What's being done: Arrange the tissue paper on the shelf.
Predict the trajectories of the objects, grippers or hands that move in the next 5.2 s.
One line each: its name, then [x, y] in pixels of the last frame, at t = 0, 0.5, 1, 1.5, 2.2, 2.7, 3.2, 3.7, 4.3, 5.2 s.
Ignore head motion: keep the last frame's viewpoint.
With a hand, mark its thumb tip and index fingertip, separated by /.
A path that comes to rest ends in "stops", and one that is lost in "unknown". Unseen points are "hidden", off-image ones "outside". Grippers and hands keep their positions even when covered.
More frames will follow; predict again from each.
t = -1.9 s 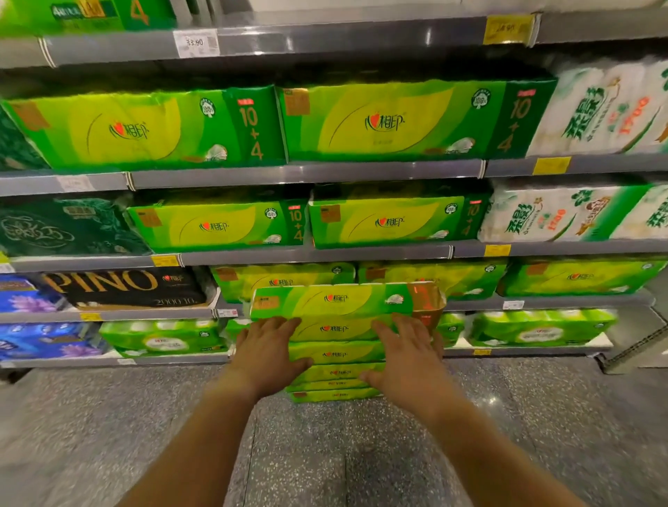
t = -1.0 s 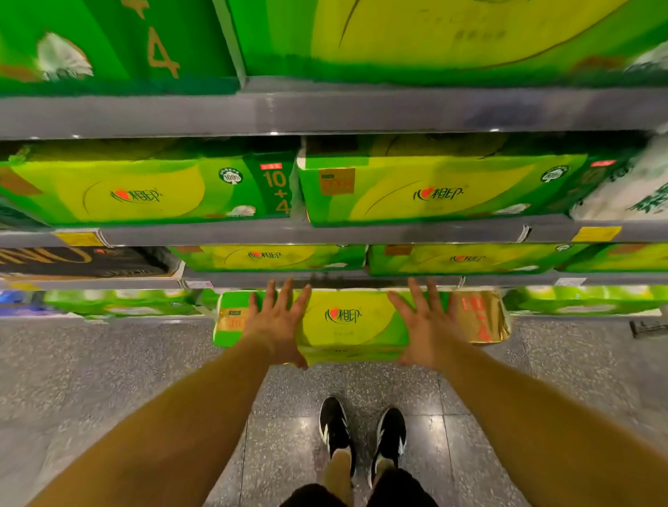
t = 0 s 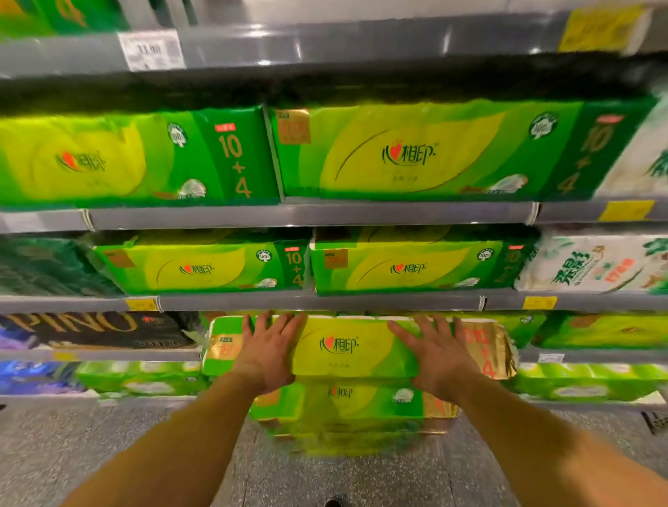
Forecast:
green-yellow tissue pack with gold end: [357, 348] [390, 347] [369, 129] outside outside outside outside outside outside outside
left hand: [300, 375]/[301, 307] [267, 415]/[247, 270] [144, 277]/outside outside outside outside outside outside outside outside
right hand: [407, 374]/[393, 313] [503, 405]/[498, 281] [584, 252]/outside outside outside outside outside outside outside [379, 22]/outside

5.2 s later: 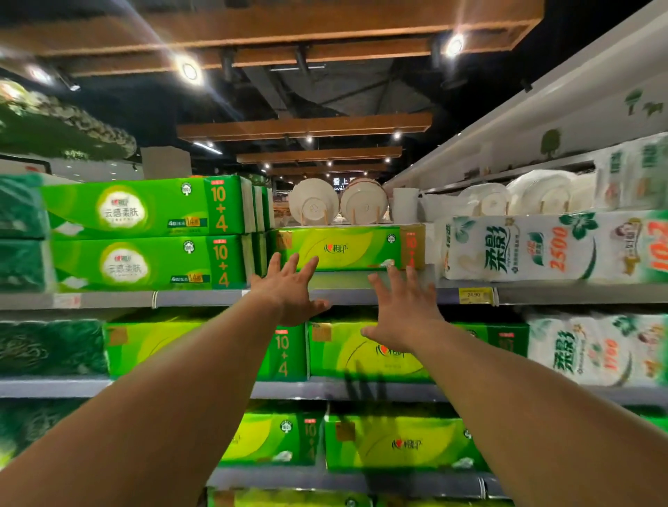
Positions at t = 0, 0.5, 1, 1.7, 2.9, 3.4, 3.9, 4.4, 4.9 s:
green-yellow tissue pack with gold end: hidden outside outside outside outside outside outside [352, 390] [347, 305]
left hand: [331, 301]/[317, 253] [246, 506]/[238, 416] outside outside outside outside outside/[296, 444] [234, 434]/[252, 325] [274, 335]/[280, 260]
right hand: [361, 324]/[373, 269] outside/[345, 439] outside outside outside outside outside/[408, 453] [447, 495]/[418, 343] [397, 341]/[382, 262]

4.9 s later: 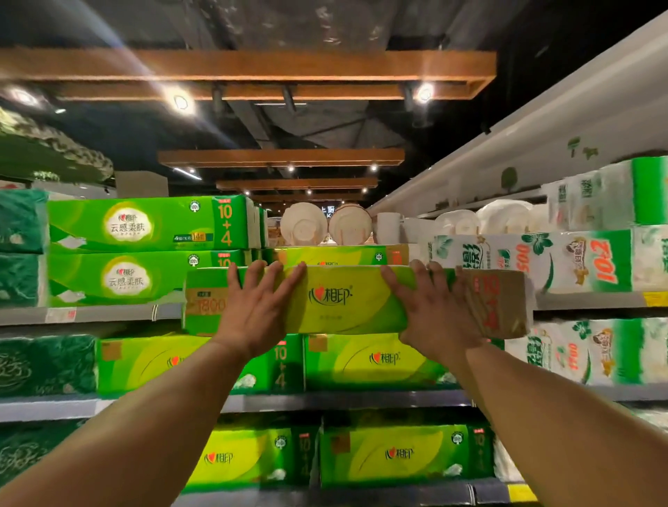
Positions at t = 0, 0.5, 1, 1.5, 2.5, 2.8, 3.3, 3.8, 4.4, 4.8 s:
green-yellow tissue pack with gold end: [355, 301] [353, 262] [337, 264] stops
left hand: [290, 330]/[298, 262] [310, 277]/[318, 230] [305, 268]/[313, 236] [313, 280]/[307, 238] [316, 275]/[307, 240] [318, 276]/[304, 239] [317, 372]/[298, 315] outside outside outside
right hand: [399, 330]/[387, 261] [380, 279]/[372, 230] [372, 262]/[361, 238] [364, 277]/[362, 240] [356, 272]/[361, 239] [357, 275]/[367, 238] [371, 382]/[385, 324] outside outside outside

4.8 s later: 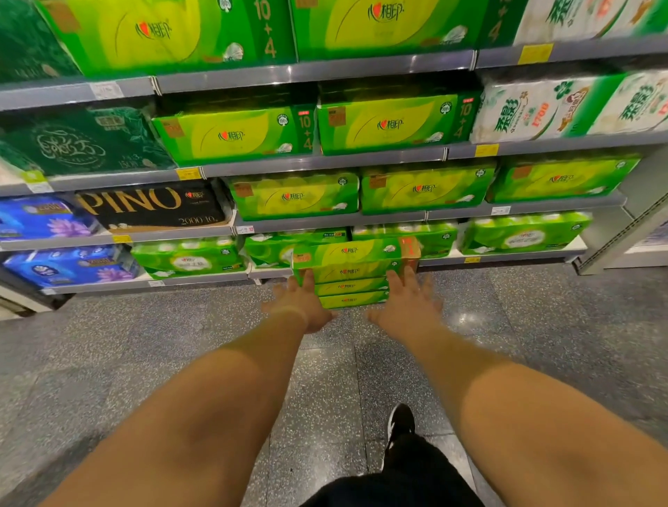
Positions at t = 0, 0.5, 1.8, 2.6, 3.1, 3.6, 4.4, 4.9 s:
green-yellow tissue pack with gold end: [353, 259] [353, 259] [356, 251] [386, 112] outside outside outside outside
left hand: [338, 312]/[307, 268] [340, 245]/[315, 220] [331, 257]/[332, 228] [318, 147]/[328, 66] outside outside outside outside
right hand: [365, 309]/[392, 265] [373, 241]/[390, 215] [374, 256]/[367, 227] [428, 157]/[422, 81] outside outside outside outside

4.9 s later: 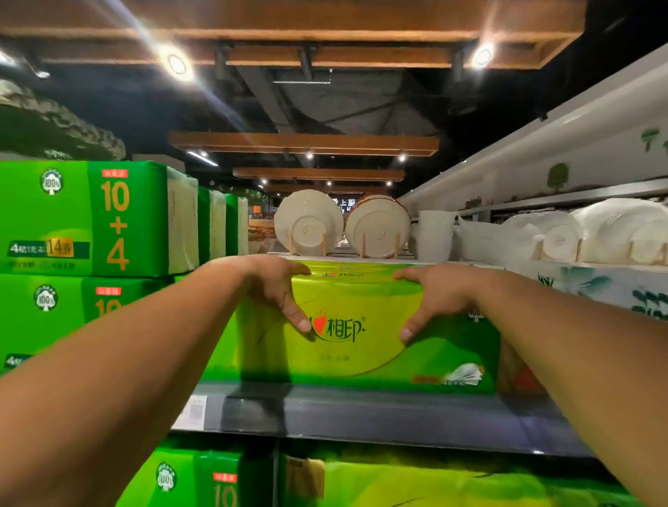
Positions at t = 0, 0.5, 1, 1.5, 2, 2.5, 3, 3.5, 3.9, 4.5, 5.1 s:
green-yellow tissue pack with gold end: [360, 329] [355, 328] [360, 354] stops
left hand: [309, 327]/[309, 268] [306, 349]/[294, 257] outside/[215, 367] unknown
right hand: [402, 338]/[390, 271] [387, 345]/[393, 266] outside/[486, 462] unknown

